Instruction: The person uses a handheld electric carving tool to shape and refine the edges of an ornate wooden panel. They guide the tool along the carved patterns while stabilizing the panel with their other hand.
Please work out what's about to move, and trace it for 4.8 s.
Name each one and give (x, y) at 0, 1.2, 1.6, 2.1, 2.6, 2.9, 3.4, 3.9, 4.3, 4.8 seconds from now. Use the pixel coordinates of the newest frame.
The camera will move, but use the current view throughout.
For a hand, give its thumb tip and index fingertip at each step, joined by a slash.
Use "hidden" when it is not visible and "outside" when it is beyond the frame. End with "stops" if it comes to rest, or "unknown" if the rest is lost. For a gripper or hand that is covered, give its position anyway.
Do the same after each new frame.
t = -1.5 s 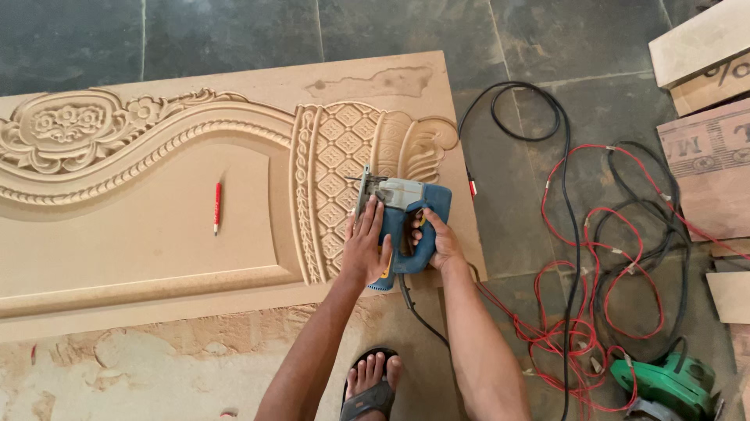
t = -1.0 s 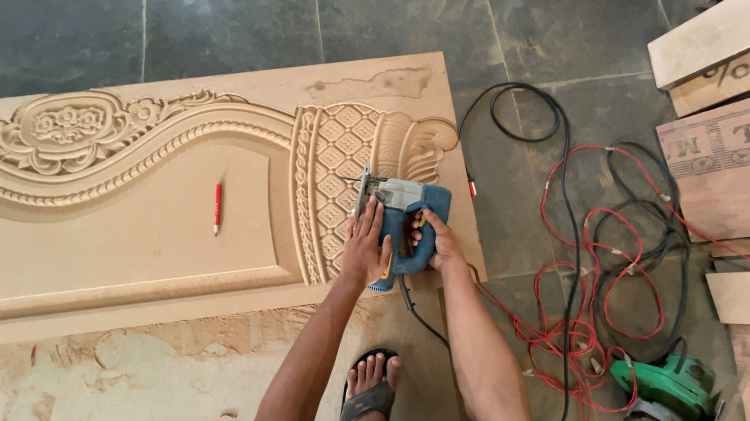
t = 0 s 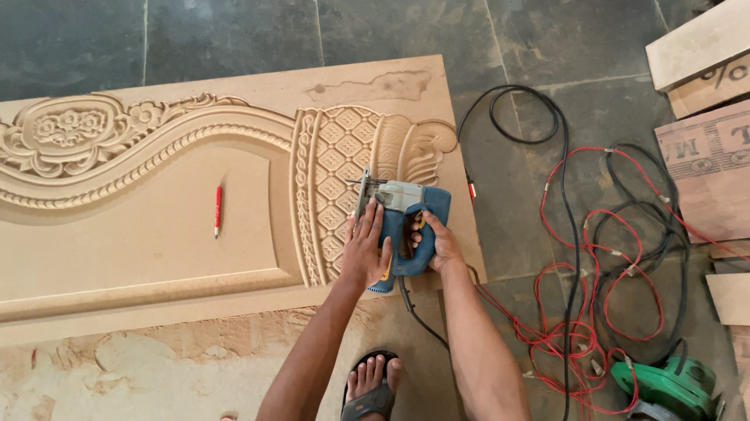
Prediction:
blue and grey electric jigsaw: (402, 221) (402, 223) (402, 225) (402, 226) (401, 227) (399, 240) (463, 246) (528, 281) (520, 314) (498, 306)
left hand: (388, 239)/(376, 205) (388, 241)/(377, 207) (388, 243)/(377, 209) (389, 244)/(377, 210) (390, 255)/(375, 223) (395, 277)/(369, 280) unknown
right hand: (425, 211)/(419, 218) (426, 214)/(420, 221) (425, 216)/(420, 224) (425, 217)/(420, 224) (426, 219)/(418, 225) (427, 233)/(418, 237) (487, 260)/(494, 252) (531, 298)/(546, 290) (523, 332)/(543, 319) (503, 335)/(516, 327)

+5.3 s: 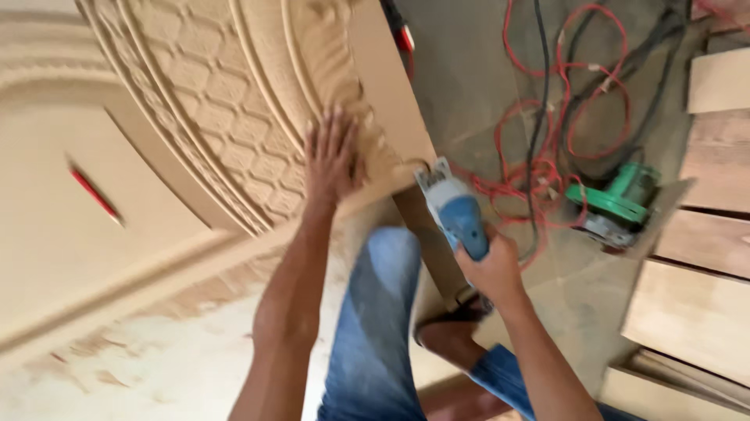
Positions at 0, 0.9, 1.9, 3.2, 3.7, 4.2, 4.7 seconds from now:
blue and grey electric jigsaw: (455, 215) (457, 235) (447, 227) (449, 219) stops
left hand: (361, 158)/(353, 123) (363, 174)/(357, 138) (360, 177)/(348, 145) (359, 179)/(347, 147) stops

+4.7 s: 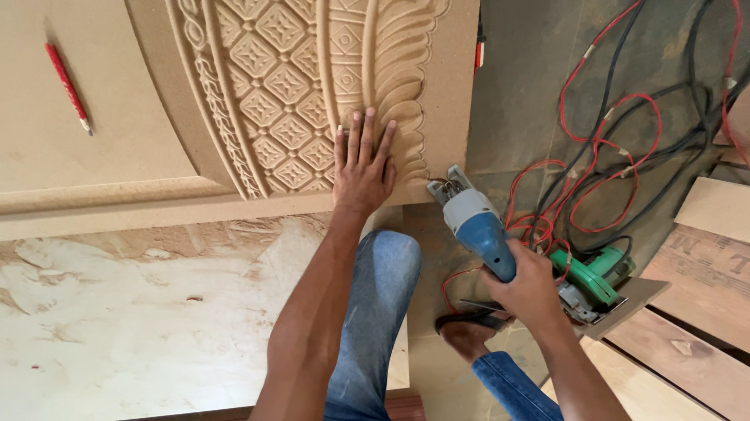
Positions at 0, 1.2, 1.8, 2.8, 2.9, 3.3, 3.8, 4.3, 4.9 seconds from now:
blue and grey electric jigsaw: (478, 228) (477, 227) (483, 218) (486, 216) (486, 216) (489, 215) stops
left hand: (391, 159)/(392, 121) (391, 159)/(391, 121) (384, 160)/(374, 123) (387, 161)/(366, 123) stops
right hand: (484, 268)/(497, 250) (486, 267)/(495, 243) (489, 255)/(502, 234) (496, 255)/(507, 230) (497, 255)/(507, 230) (500, 257)/(509, 229) (502, 252)/(509, 226) (502, 252)/(509, 220) (504, 250)/(509, 217)

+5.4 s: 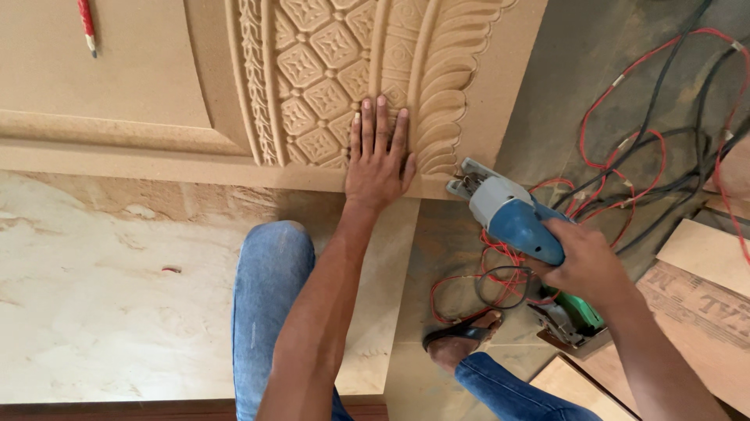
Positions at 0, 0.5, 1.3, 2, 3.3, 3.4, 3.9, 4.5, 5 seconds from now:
blue and grey electric jigsaw: (517, 219) (519, 214) (525, 212) (523, 210) (536, 205) (537, 202) stops
left hand: (414, 155)/(402, 109) (414, 152)/(403, 108) (419, 151)/(409, 107) (417, 152)/(408, 107) (422, 149)/(419, 103) (421, 150)/(421, 105) (417, 150)/(415, 105) stops
right hand: (527, 263)/(537, 230) (535, 257)/(540, 228) (535, 251)/(539, 226) (528, 245)/(535, 220) (534, 241)/(549, 219) (534, 240)/(551, 217) (547, 235)/(549, 211) (542, 237)/(550, 210) (532, 235)/(545, 209)

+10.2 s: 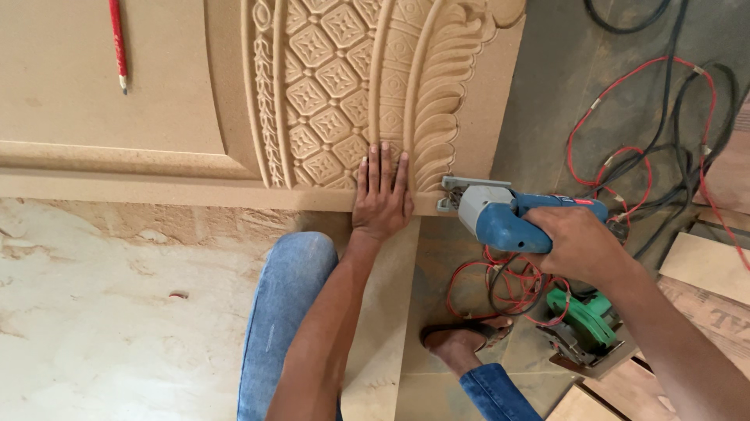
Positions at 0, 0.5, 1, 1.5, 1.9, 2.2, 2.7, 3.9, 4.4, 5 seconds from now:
right hand: (527, 253)/(526, 226) (530, 254)/(526, 226) (536, 255)/(530, 224) (536, 262)/(531, 227) (523, 266)/(525, 230) (521, 267)/(523, 231) (525, 260)/(525, 226) (525, 270)/(532, 235) (523, 268)/(527, 236) (515, 264)/(520, 233)

